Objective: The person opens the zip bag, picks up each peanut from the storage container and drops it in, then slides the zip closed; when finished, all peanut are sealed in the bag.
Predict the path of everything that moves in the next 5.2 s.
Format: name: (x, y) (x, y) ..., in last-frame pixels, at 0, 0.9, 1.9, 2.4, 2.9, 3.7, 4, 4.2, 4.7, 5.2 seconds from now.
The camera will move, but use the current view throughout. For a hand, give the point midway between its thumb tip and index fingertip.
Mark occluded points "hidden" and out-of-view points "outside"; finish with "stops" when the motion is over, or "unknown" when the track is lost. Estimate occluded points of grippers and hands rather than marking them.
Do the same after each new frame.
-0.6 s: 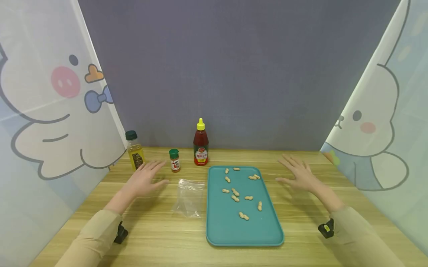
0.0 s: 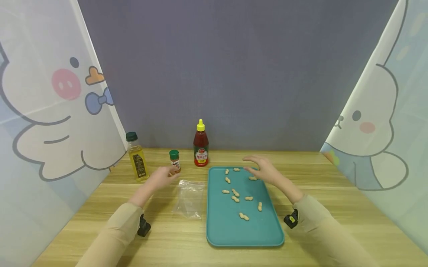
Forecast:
clear plastic zip bag: (189, 199) (190, 199) (179, 190) (181, 191) (183, 191) (183, 191) (185, 185) (188, 182) (184, 184) (185, 185)
left hand: (177, 175) (181, 185) (183, 175) (187, 176) (189, 176) (187, 178) (185, 179) (184, 178) (180, 177) (180, 181)
right hand: (244, 166) (197, 174) (190, 182) (193, 182) (192, 180) (197, 176) (199, 175) (196, 178) (196, 181) (198, 182)

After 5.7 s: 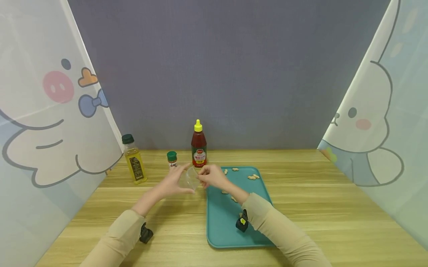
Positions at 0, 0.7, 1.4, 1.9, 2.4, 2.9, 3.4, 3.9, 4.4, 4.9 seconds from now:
peanut in shell: hidden hidden hidden hidden (248, 198) (248, 198) (248, 198) (249, 197) (249, 194) (241, 183)
right hand: (194, 180) (196, 181) (194, 181) (199, 179) (226, 178) (245, 191) (250, 199) (251, 202) (252, 199) (242, 188)

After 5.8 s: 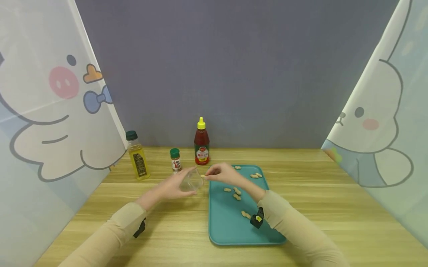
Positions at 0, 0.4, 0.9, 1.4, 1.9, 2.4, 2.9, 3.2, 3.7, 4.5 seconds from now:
peanut in shell: (262, 205) (262, 205) (262, 205) (262, 205) (262, 205) (262, 205) (261, 206) (262, 206) (260, 206) (253, 197)
right hand: (204, 181) (198, 183) (199, 183) (206, 185) (233, 188) (257, 201) (263, 210) (264, 211) (263, 212) (255, 202)

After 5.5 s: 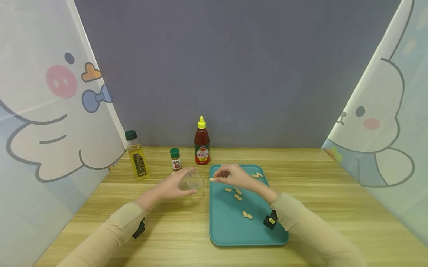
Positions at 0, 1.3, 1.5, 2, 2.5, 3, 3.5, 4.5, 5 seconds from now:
peanut in shell: (247, 215) (247, 215) (247, 215) (247, 215) (247, 215) (246, 216) (245, 214) (219, 187) (201, 182)
right hand: (212, 184) (201, 185) (204, 187) (229, 200) (244, 215) (249, 223) (248, 221) (218, 192) (201, 186)

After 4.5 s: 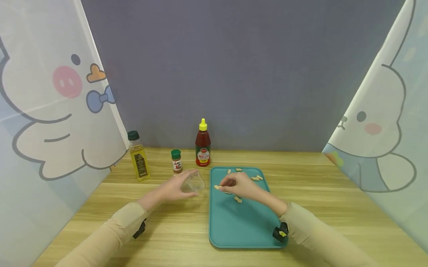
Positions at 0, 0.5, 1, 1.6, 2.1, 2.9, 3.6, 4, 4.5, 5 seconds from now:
peanut in shell: (219, 188) (202, 183) hidden hidden hidden hidden hidden hidden hidden hidden
peanut in shell: (238, 193) (238, 193) (238, 193) (238, 193) (238, 193) (237, 192) (235, 191) (234, 187) (220, 180) (204, 182)
right hand: (218, 193) (201, 187) (200, 186) (206, 185) (225, 186) (235, 197) (238, 197) (236, 192) (221, 183) (203, 186)

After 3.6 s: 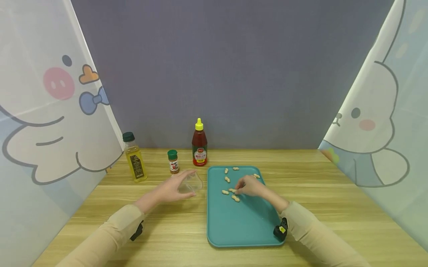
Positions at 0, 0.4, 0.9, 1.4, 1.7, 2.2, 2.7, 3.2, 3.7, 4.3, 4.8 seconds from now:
peanut in shell: (233, 191) (231, 186) (218, 179) (201, 182) (197, 185) hidden hidden hidden hidden hidden hidden
right hand: (235, 196) (234, 191) (219, 183) (201, 186) (198, 188) (200, 187) (212, 187) (228, 193) (234, 201) (236, 205) (233, 198)

